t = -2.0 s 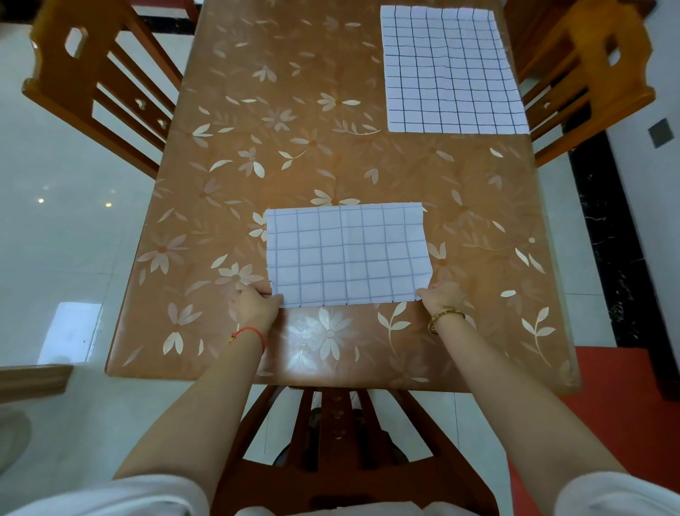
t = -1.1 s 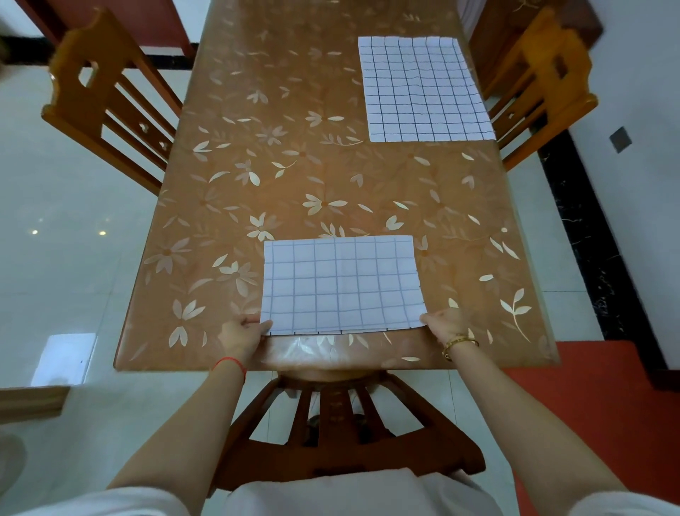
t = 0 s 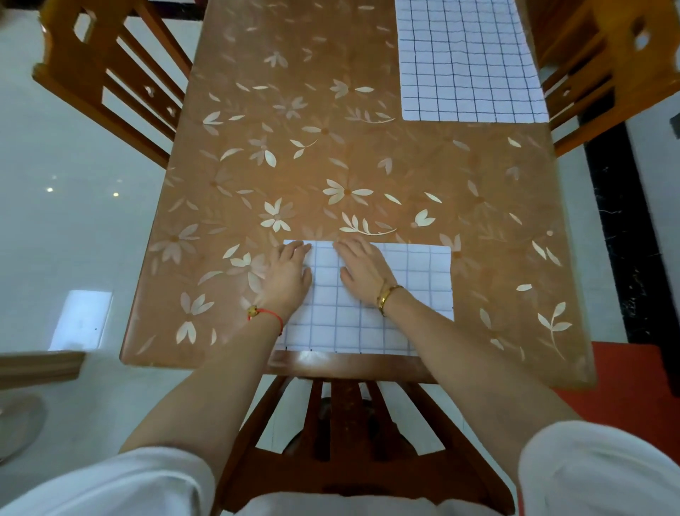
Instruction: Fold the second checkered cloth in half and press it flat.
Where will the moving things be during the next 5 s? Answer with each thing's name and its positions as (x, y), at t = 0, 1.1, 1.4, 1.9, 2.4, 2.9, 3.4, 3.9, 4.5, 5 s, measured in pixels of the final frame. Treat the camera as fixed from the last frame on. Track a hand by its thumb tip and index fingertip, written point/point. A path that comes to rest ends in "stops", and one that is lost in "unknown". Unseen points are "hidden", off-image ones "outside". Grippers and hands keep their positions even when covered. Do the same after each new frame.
white checkered cloth: (364, 297) (364, 297) (364, 297) (365, 297) (365, 295) (360, 305) (370, 307) (378, 306) (396, 304) (403, 310)
left hand: (304, 269)/(305, 245) (300, 270)/(302, 250) (296, 280)/(292, 256) (293, 315)/(283, 318) (297, 299)/(285, 283) (296, 309)/(296, 286) (326, 314)/(329, 260) (337, 300)/(342, 250) (410, 326)/(397, 274) (366, 322)/(372, 296)
right hand: (346, 271)/(338, 248) (436, 268)/(447, 250) (424, 269)/(427, 251) (377, 295)/(369, 281) (376, 297)/(367, 279) (358, 332)/(352, 328) (376, 298)/(368, 272) (369, 282)/(356, 263) (415, 282)/(421, 310) (439, 311)/(453, 320)

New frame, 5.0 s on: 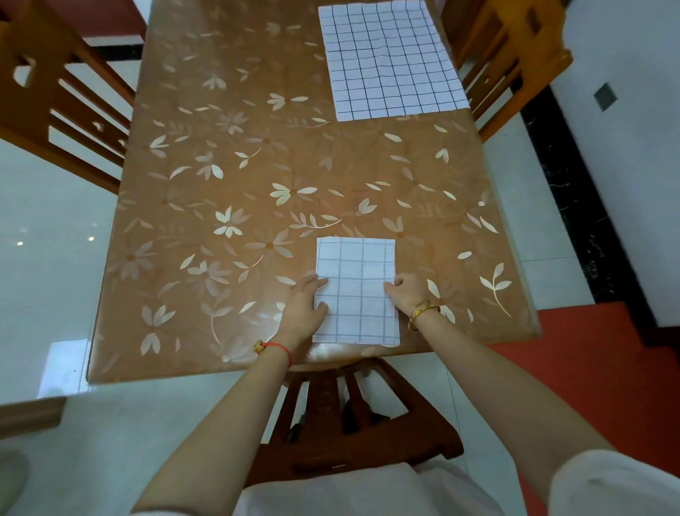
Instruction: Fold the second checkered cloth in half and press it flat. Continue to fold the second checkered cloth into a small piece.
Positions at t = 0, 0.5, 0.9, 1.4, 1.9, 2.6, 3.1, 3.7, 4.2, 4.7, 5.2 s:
white checkered cloth: (356, 291) (358, 292) (358, 292) (360, 292) (360, 292) (360, 292) (360, 292) (360, 292) (358, 294) (349, 296) (305, 295)
left hand: (320, 306)/(324, 282) (319, 314)/(325, 295) (318, 314)/(326, 297) (317, 270)/(325, 237) (327, 275)/(327, 240) (326, 285)/(318, 251) (324, 306)/(319, 273) (325, 347)/(318, 336) (320, 323)/(309, 320) (308, 317)/(303, 311) (250, 280)/(261, 269)
right hand: (388, 287)/(398, 291) (395, 285)/(398, 292) (397, 286)/(402, 294) (352, 268)/(351, 243) (367, 263)/(369, 240) (342, 263)/(332, 240) (334, 266)/(326, 247) (335, 266)/(325, 248) (401, 274)/(401, 284) (384, 317)/(389, 320) (359, 283)/(354, 275)

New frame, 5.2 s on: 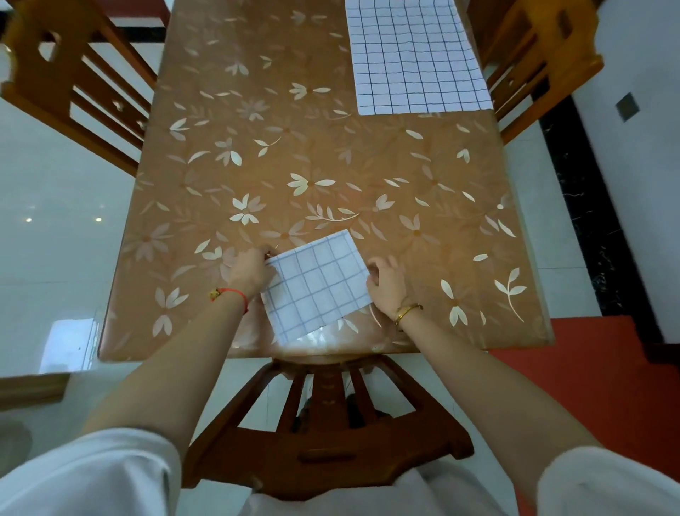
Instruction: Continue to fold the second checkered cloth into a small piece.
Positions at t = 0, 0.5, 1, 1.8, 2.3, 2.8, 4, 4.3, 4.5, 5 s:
white checkered cloth: (318, 286) (316, 279) (315, 285) (310, 284) (311, 285) (321, 283) (336, 287) stops
left hand: (264, 268)/(275, 258) (264, 252)/(256, 230) (271, 264)/(271, 241) (267, 252)/(265, 254) (268, 262)/(264, 262) (286, 244)/(284, 246) (310, 293)/(313, 272) (309, 293)/(314, 272) (310, 293)/(315, 272) (308, 287)/(315, 268)
right hand: (373, 278)/(368, 270) (364, 263)/(361, 263) (328, 250)/(320, 238) (313, 266)/(317, 237) (305, 276)/(313, 248) (326, 283)/(317, 281) (364, 269)/(367, 269) (359, 277)/(362, 283) (363, 272)/(362, 279) (362, 278)/(360, 285)

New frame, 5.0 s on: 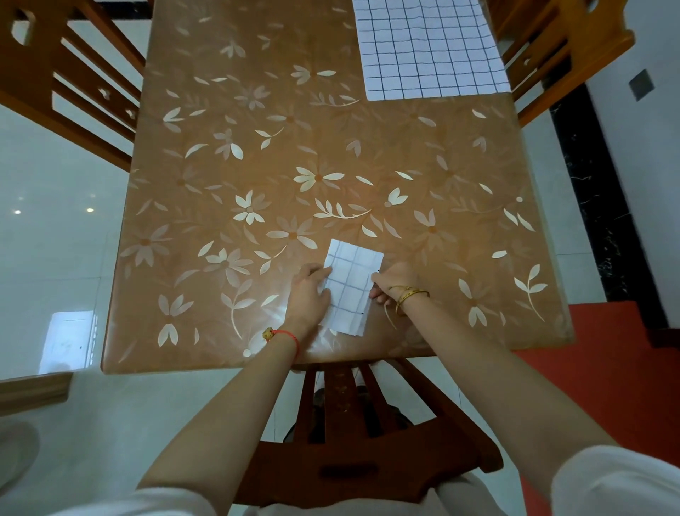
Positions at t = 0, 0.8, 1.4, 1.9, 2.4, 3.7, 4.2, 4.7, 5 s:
white checkered cloth: (348, 286) (344, 287) (352, 296) (347, 291) (343, 297) (373, 303) (477, 360) outside outside
left hand: (322, 291)/(328, 270) (306, 310)/(323, 278) (318, 317)/(313, 307) (318, 284)/(319, 283) (320, 273)/(319, 274) (343, 323)/(347, 311) (436, 365)/(446, 336) (664, 501)/(666, 468) outside
right hand: (379, 280)/(378, 288) (365, 268)/(355, 245) (386, 284)/(389, 291) (378, 279)/(393, 275) (349, 263)/(353, 270) (402, 303)/(389, 315) (515, 374)/(494, 384) outside outside

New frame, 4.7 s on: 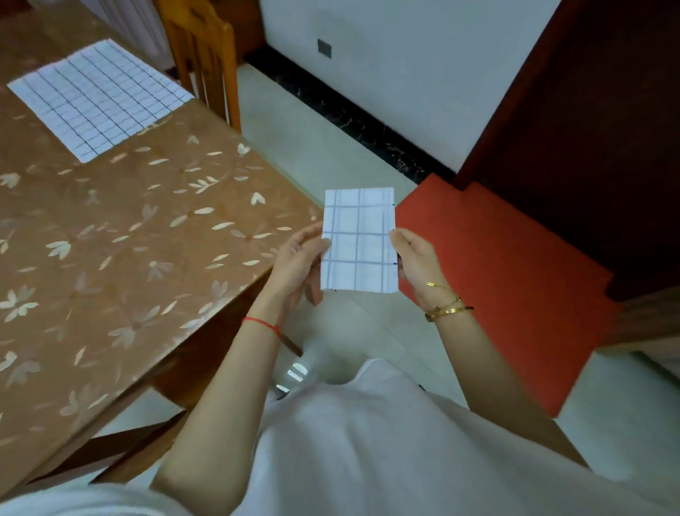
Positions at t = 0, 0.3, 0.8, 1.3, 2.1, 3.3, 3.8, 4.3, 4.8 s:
white checkered cloth: (359, 240) (444, 224) (480, 179) (469, 87) (446, 9) outside outside outside outside
left hand: (328, 244)/(330, 228) (417, 224)/(420, 209) (455, 174)/(455, 162) (445, 87)/(444, 78) (430, 11)/(421, 9) outside outside outside outside
right hand: (390, 235)/(384, 255) (479, 218)/(468, 234) (513, 176)/(497, 189) (496, 82)/(487, 99) outside/(467, 17) outside outside outside outside

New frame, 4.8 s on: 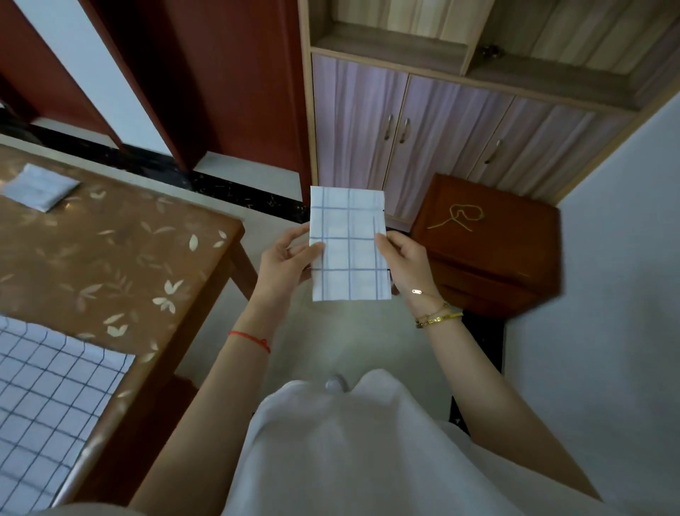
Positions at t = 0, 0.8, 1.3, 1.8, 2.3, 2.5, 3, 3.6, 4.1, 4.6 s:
white checkered cloth: (350, 244) (295, 97) (243, 74) (149, 66) (47, 58) (9, 65) outside outside outside outside
left hand: (322, 246)/(317, 229) (278, 103)/(270, 95) (228, 76)/(217, 72) (131, 63)/(123, 63) (56, 77)/(49, 75) (23, 78)/(9, 81) outside outside (23, 207)/outside (30, 215)/(11, 229)
right hand: (378, 238)/(373, 251) (312, 80)/(311, 99) (253, 54)/(252, 65) (147, 45)/(149, 52) (57, 45)/(56, 47) (22, 54)/(20, 57) outside outside outside outside

